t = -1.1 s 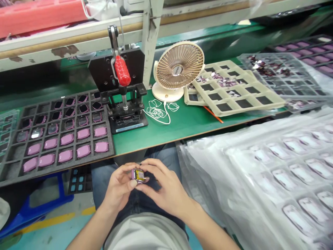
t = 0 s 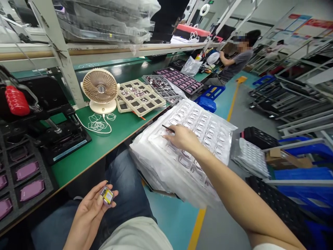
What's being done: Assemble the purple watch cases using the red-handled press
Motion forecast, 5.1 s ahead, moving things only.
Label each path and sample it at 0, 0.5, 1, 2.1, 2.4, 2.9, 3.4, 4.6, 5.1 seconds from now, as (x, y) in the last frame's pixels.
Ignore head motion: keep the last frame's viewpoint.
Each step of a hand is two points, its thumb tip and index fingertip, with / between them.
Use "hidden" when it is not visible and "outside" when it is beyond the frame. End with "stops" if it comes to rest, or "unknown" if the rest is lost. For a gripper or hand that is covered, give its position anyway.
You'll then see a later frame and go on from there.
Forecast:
purple watch case: (107, 196) (113, 196) (93, 203) (88, 201) (88, 199) (86, 197) (82, 186) (49, 171) hidden
purple watch case: hidden hidden hidden hidden hidden hidden hidden (66, 134) (86, 133)
purple watch back cover: hidden (162, 138) (105, 187) (90, 200) (89, 199) (87, 196) (83, 185) hidden hidden
black tweezers: (169, 129) (178, 139) (122, 177) (111, 208) (107, 214) (102, 193) (98, 175) hidden (89, 138)
left hand: (103, 193)/(106, 182) (111, 196)/(115, 183) (92, 206)/(99, 189) (90, 214)/(88, 190) (88, 212)/(86, 189) (82, 198)/(81, 188) (86, 194)/(82, 178) (52, 174)/(56, 165) (64, 141)/(70, 137)
right hand: (165, 135)/(168, 132) (164, 138)/(165, 137) (108, 185)/(114, 188) (99, 205)/(91, 202) (106, 200)/(90, 202) (91, 201)/(91, 195) (83, 181)/(95, 190) (68, 141)/(61, 135) (80, 139)/(82, 130)

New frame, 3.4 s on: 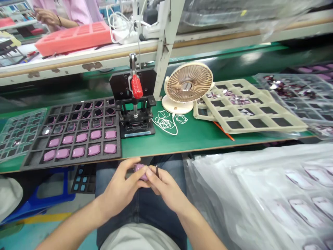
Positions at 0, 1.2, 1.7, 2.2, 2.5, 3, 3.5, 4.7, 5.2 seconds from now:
purple watch case: (142, 172) (124, 145) hidden hidden hidden hidden (133, 122) hidden hidden
purple watch case: hidden (136, 120) (153, 126) (76, 140) (37, 147) (40, 144) stops
purple watch case: (110, 122) (110, 122) (110, 122) (110, 122) (110, 122) (110, 122) (110, 122) (104, 117) (119, 167)
black tweezers: (157, 172) hidden (156, 132) (63, 143) (67, 121) outside hidden (169, 149) (147, 187)
left hand: (141, 180)/(145, 166) (125, 147)/(128, 142) (136, 126)/(141, 124) (145, 131)/(138, 120) (143, 131)/(136, 119) (143, 131)/(137, 119) (143, 139)/(138, 129) (103, 116)/(106, 110) (124, 162)/(125, 155)
right hand: (145, 168)/(149, 182) (138, 127)/(134, 120) (149, 130)/(152, 122) (61, 146)/(65, 139) (27, 150)/(34, 143) (67, 21)/(81, 24) unknown

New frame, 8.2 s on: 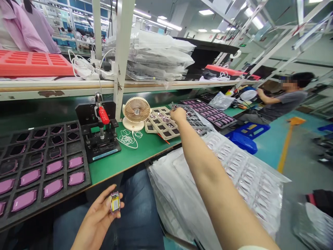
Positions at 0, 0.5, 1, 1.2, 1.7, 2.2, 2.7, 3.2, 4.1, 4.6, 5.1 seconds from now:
purple watch case: (116, 202) (108, 181) (108, 183) (110, 184) (109, 186) (111, 191) (124, 195) (125, 209) (151, 224) (142, 216) (134, 208)
purple watch back cover: hidden hidden hidden hidden hidden hidden hidden hidden (158, 203) (139, 202) (141, 193)
black tweezers: (173, 106) (138, 168) (131, 188) (133, 195) (129, 200) (153, 208) (179, 217) (202, 177) (174, 189) (155, 197) (158, 190)
left hand: (112, 197)/(115, 186) (104, 181)/(105, 169) (103, 180)/(105, 174) (106, 181)/(104, 174) (109, 186)/(106, 179) (110, 193)/(109, 181) (119, 192)/(122, 185) (125, 205)/(124, 196) (148, 220)/(149, 209) unknown
right hand: (170, 108)/(174, 109) (122, 166)/(123, 173) (118, 183)/(116, 181) (116, 190)/(116, 189) (116, 192)/(115, 193) (112, 201)/(113, 187) (167, 205)/(162, 205) (198, 182)/(201, 181) (161, 200)/(162, 201) (146, 202)/(145, 204) (144, 196)/(143, 194)

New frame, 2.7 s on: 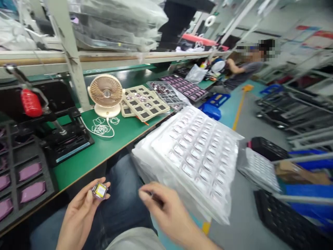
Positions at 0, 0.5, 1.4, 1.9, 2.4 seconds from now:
purple watch case: (100, 191) (101, 205) (128, 213) (119, 207) (111, 201)
purple watch back cover: hidden hidden (135, 189) (117, 193) (118, 183)
black tweezers: (155, 199) (178, 151) (152, 170) (133, 183) (136, 176)
left hand: (92, 190)/(97, 180) (98, 203)/(101, 190) (124, 212)/(127, 196) unknown
right hand: (143, 190)/(140, 190) (175, 157)/(177, 155) (138, 186)/(140, 186) (123, 193)/(124, 192) (121, 186)/(121, 183)

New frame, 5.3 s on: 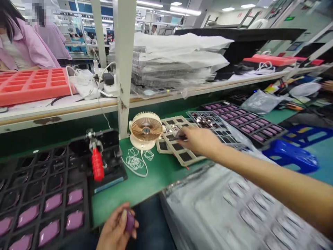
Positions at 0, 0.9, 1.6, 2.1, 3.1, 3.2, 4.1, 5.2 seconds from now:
purple watch case: hidden hidden hidden hidden (104, 168) (104, 170) (11, 231) outside
purple watch case: (129, 221) outside (112, 249) (108, 188) (87, 189) (86, 187) hidden (101, 174)
black tweezers: (178, 138) outside (130, 226) hidden hidden hidden outside (86, 102)
red press handle: (97, 165) (97, 165) (97, 165) (94, 162) (83, 111) stops
left hand: (127, 213)/(129, 207) outside outside/(116, 247) (105, 191)/(109, 187) (85, 194)/(88, 186) (85, 192)/(89, 184) (114, 177)/(108, 167) (112, 200)/(107, 185)
right hand: (176, 140)/(179, 136) outside (112, 235)/outside (88, 188)/(85, 161) (106, 174)/(101, 168) (109, 174)/(102, 168) outside (71, 104)/(82, 112)

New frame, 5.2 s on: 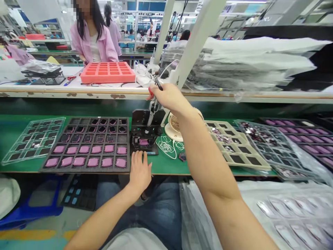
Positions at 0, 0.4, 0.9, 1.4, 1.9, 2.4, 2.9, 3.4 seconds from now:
purple watch case: (183, 157) (183, 157) (186, 154) (185, 155) (180, 170) (164, 175) (158, 170) (157, 177)
black tweezers: (159, 85) hidden hidden hidden (202, 180) (188, 184) (186, 189) (182, 203)
red press handle: (152, 90) (156, 122) (153, 125) stops
left hand: (149, 162)/(147, 152) (148, 164)/(147, 153) (149, 163)/(147, 153) (167, 166)/(170, 160) (178, 171)/(174, 162) (166, 174)/(167, 168) (161, 172)/(156, 165) (154, 174)/(156, 172)
right hand: (151, 84)/(152, 92) (157, 132)/(152, 123) (184, 153)/(188, 155) (179, 153)/(185, 155) (181, 171)/(183, 168) (172, 171)/(164, 167) (166, 176)/(165, 172) (166, 182)/(166, 174)

